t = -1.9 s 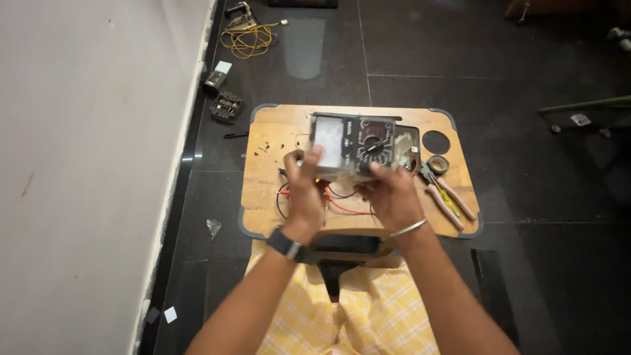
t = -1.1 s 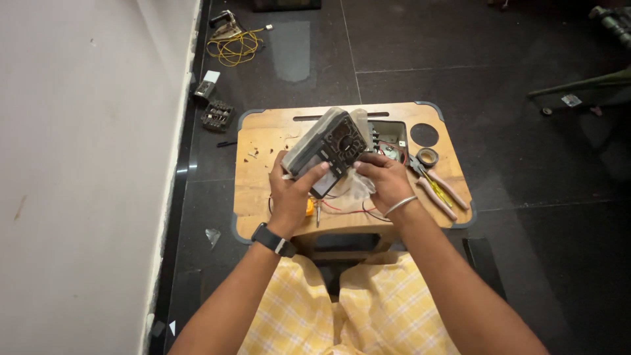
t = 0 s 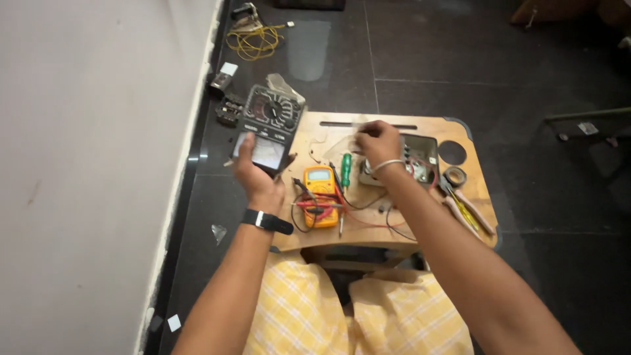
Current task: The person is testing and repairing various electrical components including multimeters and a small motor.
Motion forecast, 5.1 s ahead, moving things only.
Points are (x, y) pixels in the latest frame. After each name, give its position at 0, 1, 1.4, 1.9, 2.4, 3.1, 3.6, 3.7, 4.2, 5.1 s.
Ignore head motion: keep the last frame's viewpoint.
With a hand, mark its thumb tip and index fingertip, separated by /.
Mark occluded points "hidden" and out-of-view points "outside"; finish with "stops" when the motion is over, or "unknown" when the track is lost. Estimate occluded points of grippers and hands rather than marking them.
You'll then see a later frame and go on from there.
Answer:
black analog multimeter: (268, 128) (301, 151) (303, 150) (324, 173) (350, 227) (357, 221) (365, 234) (358, 230) (342, 224) (346, 215)
clear plastic wrapper: (342, 142) hidden hidden (280, 140) stops
yellow digital multimeter with wrapped leads: (319, 196) (317, 195) (311, 190) (307, 177) stops
black test lead: (388, 213) (388, 213) (388, 213) (430, 217) (436, 251) (437, 231) (447, 246) (444, 248) (442, 236) (412, 221)
red test lead: (380, 225) (380, 225) (380, 225) (415, 228) (411, 207) (424, 213) (425, 214) (424, 224) (431, 251) (423, 231)
small black plug connector: (382, 209) (382, 209) (382, 209) (382, 209) (382, 209) (382, 209) (382, 209) (382, 209) (382, 209) (398, 208)
left hand: (252, 136)/(259, 131) (280, 145)/(284, 141) (285, 145)/(287, 139) (311, 160)/(307, 162) (339, 215)/(329, 212) (349, 246)/(336, 202) (355, 221)/(377, 207) (352, 213)/(375, 209) (345, 206)/(356, 203) (344, 212)/(334, 215)
right hand: (358, 137)/(360, 132) (311, 237)/(303, 195) (307, 201)/(312, 176) (370, 205)/(370, 189) (396, 191)/(400, 187) (405, 197)/(402, 193) (403, 201)/(404, 197) (405, 203)/(406, 199) (435, 197)/(429, 192) (398, 214)/(397, 203)

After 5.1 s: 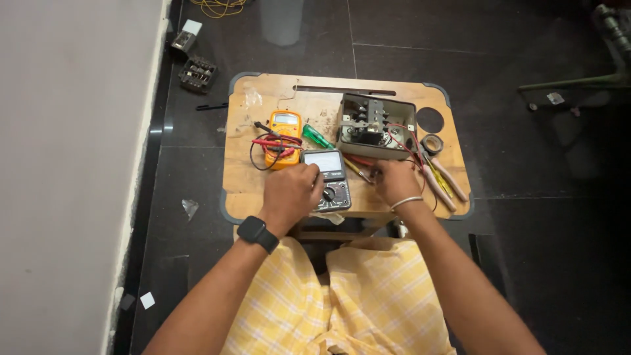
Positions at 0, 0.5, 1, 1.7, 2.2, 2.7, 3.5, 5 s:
black test lead: (414, 166) (414, 166) (414, 166) (414, 166) (414, 166) (414, 166) (414, 166) (396, 166)
small black plug connector: (376, 175) (379, 171) (351, 175) (362, 163) (347, 170) (354, 159) (341, 189) hidden
left hand: (324, 177)/(314, 182) (326, 172)/(318, 174) (346, 179)/(344, 176) (336, 176)/(334, 180) (344, 174)/(342, 169) (326, 158)/(326, 159) (310, 215)/(299, 206) (313, 159)/(316, 146)
right hand: (376, 180)/(375, 169) (387, 172)/(380, 172) (362, 179)/(354, 175) (371, 160)/(365, 165) (358, 169)/(355, 174) (360, 163)/(360, 163) (338, 194)/(338, 187) (398, 179)/(408, 179)

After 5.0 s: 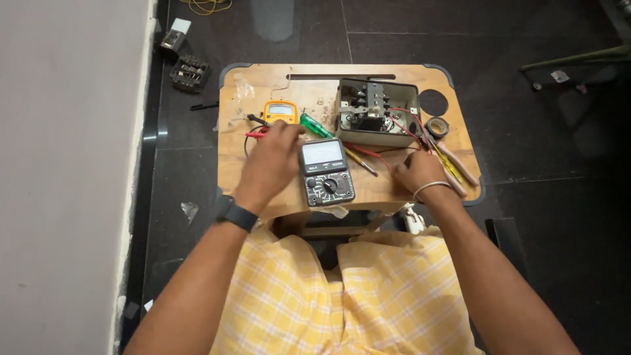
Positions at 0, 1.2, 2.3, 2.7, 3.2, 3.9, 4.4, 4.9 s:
yellow-handled screwdriver: (451, 173) (451, 173) (451, 173) (451, 173) (451, 173) (457, 145) (453, 150) (456, 157)
black test lead: (399, 153) (367, 184) (379, 165) (375, 156) (409, 176) (393, 184) stops
left hand: (305, 149)/(308, 135) (352, 164)/(356, 164) (360, 174)/(361, 173) (360, 174)/(360, 176) (351, 167)/(352, 167) (347, 163)/(348, 164) stops
right hand: (400, 169)/(410, 169) (372, 167)/(373, 163) (398, 140)/(395, 146) (382, 146)/(374, 147) (460, 113)/(464, 116) (452, 160)/(459, 158) (450, 157)/(459, 151) (441, 188)/(449, 174)

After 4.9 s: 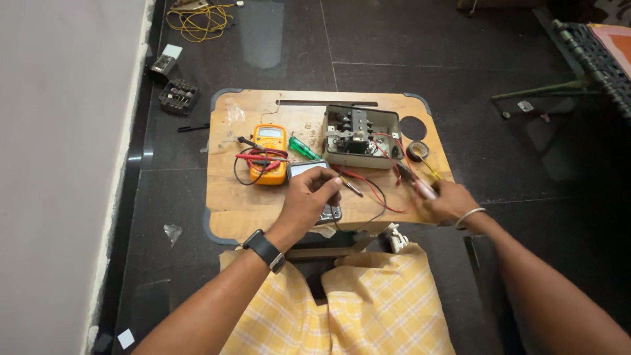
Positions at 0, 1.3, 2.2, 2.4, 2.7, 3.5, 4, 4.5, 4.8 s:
pink-handled pliers: (419, 184) (351, 201) (358, 194) (362, 196) (382, 187) (388, 195) (379, 210) (361, 213) (362, 208)
black test lead: (381, 200) (342, 189) (352, 215) (352, 217) (352, 218) (346, 226) (348, 194) stops
left hand: (338, 180)/(339, 183) (340, 178)/(339, 177) (343, 184)/(344, 176) (343, 185)/(344, 176) (338, 178)/(338, 176) (346, 186)/(346, 185) (341, 183)/(344, 183) (347, 190)/(344, 188) (352, 194)/(350, 188)
right hand: (426, 205)/(433, 192) (368, 237)/(353, 200) (379, 222)/(375, 190) (369, 215)/(376, 196) (376, 206)/(373, 206) (368, 213)/(367, 206) (370, 212)/(358, 205) (360, 229)/(347, 213) (361, 222)/(361, 200)

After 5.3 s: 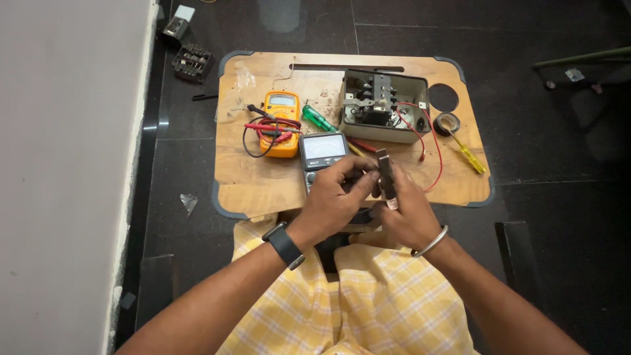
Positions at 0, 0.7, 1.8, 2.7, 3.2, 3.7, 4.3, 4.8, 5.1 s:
pink-handled pliers: (389, 191) (388, 191) (406, 211) (457, 200) (469, 215) (483, 211) (508, 151) (439, 209) (442, 194)
black test lead: (375, 176) (373, 174) (374, 183) (445, 141) (426, 103) (400, 52) (376, 56) (380, 76) (362, 93)
left hand: (375, 178)/(376, 171) (373, 175)/(374, 173) (386, 187)/(369, 178) (401, 105)/(407, 112) (356, 78)/(364, 92) (379, 35)/(379, 86) (357, 45)/(356, 95) (362, 69)/(358, 116) (352, 90)/(351, 131)
right hand: (378, 204)/(377, 167) (379, 200)/(377, 173) (410, 160)/(397, 170) (464, 150)/(455, 160) (509, 155)/(498, 164) (499, 139)/(488, 145) (507, 145)/(474, 125) (435, 216)/(403, 189) (437, 188)/(427, 178)

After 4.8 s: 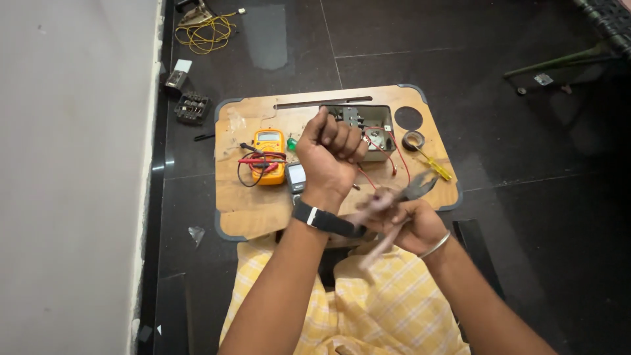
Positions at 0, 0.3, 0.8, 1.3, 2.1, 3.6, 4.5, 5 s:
pink-handled pliers: (399, 209) (407, 197) (418, 170) stops
black test lead: (333, 112) (322, 125) (357, 181) (357, 201) (337, 214) (338, 202) (332, 192) (332, 194)
left hand: (319, 109)/(321, 143) (314, 124)/(318, 155) (320, 185)/(343, 184) (335, 255)/(345, 247) (323, 252)/(341, 251) (331, 188)/(335, 180) (333, 192)/(334, 183) (333, 194)/(332, 184)
right hand: (397, 215)/(371, 195) (402, 192)/(395, 184) (416, 181)/(424, 170) (408, 169)/(418, 162) (341, 218)/(337, 214) (346, 196)/(339, 185) (351, 195)/(351, 183) (349, 195)/(349, 183)

